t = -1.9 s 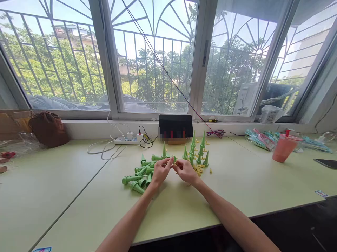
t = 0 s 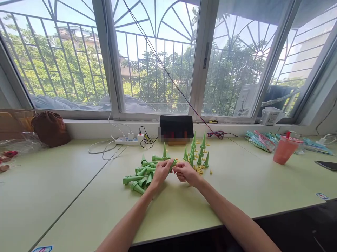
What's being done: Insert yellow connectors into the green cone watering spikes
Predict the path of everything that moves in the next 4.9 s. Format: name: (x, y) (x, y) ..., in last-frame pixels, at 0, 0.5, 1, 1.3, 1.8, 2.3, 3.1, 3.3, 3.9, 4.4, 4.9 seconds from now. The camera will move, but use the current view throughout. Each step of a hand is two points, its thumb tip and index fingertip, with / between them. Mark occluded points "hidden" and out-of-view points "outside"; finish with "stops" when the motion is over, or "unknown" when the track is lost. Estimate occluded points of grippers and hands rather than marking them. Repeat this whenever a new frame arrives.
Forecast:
green cone watering spike: (173, 164) (172, 165) (170, 172) (170, 172) (170, 172) (170, 172) (170, 172) (170, 172) (172, 172) (173, 176) (173, 179)
left hand: (173, 159)/(173, 171) (173, 159)/(173, 172) (173, 158)/(172, 173) (174, 159)/(174, 173) (173, 159)/(173, 173) (173, 159)/(173, 173) (174, 160)/(174, 170) (174, 159)/(174, 170) (176, 160)/(175, 160) (176, 166)/(173, 171) (175, 169)/(174, 171)
right hand: (172, 168)/(176, 172) (171, 169)/(175, 174) (172, 164)/(174, 174) (173, 168)/(176, 174) (174, 170)/(176, 175) (173, 169)/(179, 175) (174, 161)/(175, 173) (174, 161)/(175, 173) (176, 161)/(178, 170) (178, 160)/(177, 166) (178, 160)/(177, 167)

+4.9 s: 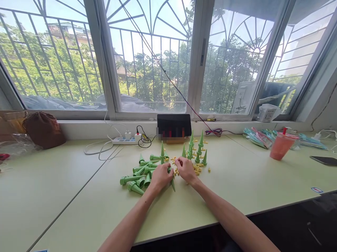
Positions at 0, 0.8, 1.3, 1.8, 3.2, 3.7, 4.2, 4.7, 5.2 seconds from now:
right hand: (176, 159)/(176, 166) (177, 161)/(176, 164) (177, 165)/(176, 161) (177, 166)/(176, 162) (179, 165)/(175, 163) (180, 157)/(177, 157) (182, 154)/(186, 163) (188, 168)/(186, 170) (195, 176)/(192, 174)

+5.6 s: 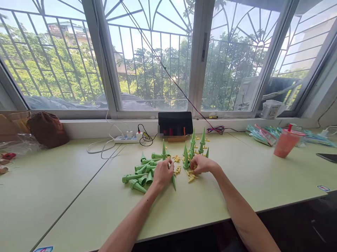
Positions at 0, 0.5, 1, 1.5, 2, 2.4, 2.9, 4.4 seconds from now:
small yellow connector: hidden (190, 168) (182, 166) (178, 161) (177, 160) (177, 160) (180, 157) (177, 163)
right hand: (195, 173)/(194, 172) (192, 170)/(192, 171) (183, 167)/(184, 168) (179, 164)/(181, 165) (178, 161)/(179, 162) (179, 160)/(179, 163) (181, 157)/(181, 161) (180, 165)/(181, 167)

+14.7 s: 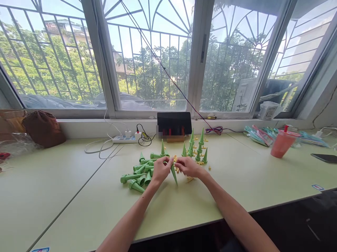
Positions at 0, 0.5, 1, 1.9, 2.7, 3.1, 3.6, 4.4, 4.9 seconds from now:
green cone watering spike: (173, 172) (173, 172) (173, 172) (173, 172) (174, 167) stops
left hand: (175, 158)/(172, 166) (174, 158)/(171, 166) (174, 158)/(171, 166) (173, 157)/(170, 165) (176, 160)/(174, 157) (178, 163)/(176, 156) (177, 165)/(177, 157) (177, 166)/(178, 157) (177, 166)/(180, 157)
right hand: (176, 164)/(179, 169) (176, 162)/(181, 171) (176, 163)/(181, 170) (176, 163)/(180, 168) (178, 158)/(181, 166) stops

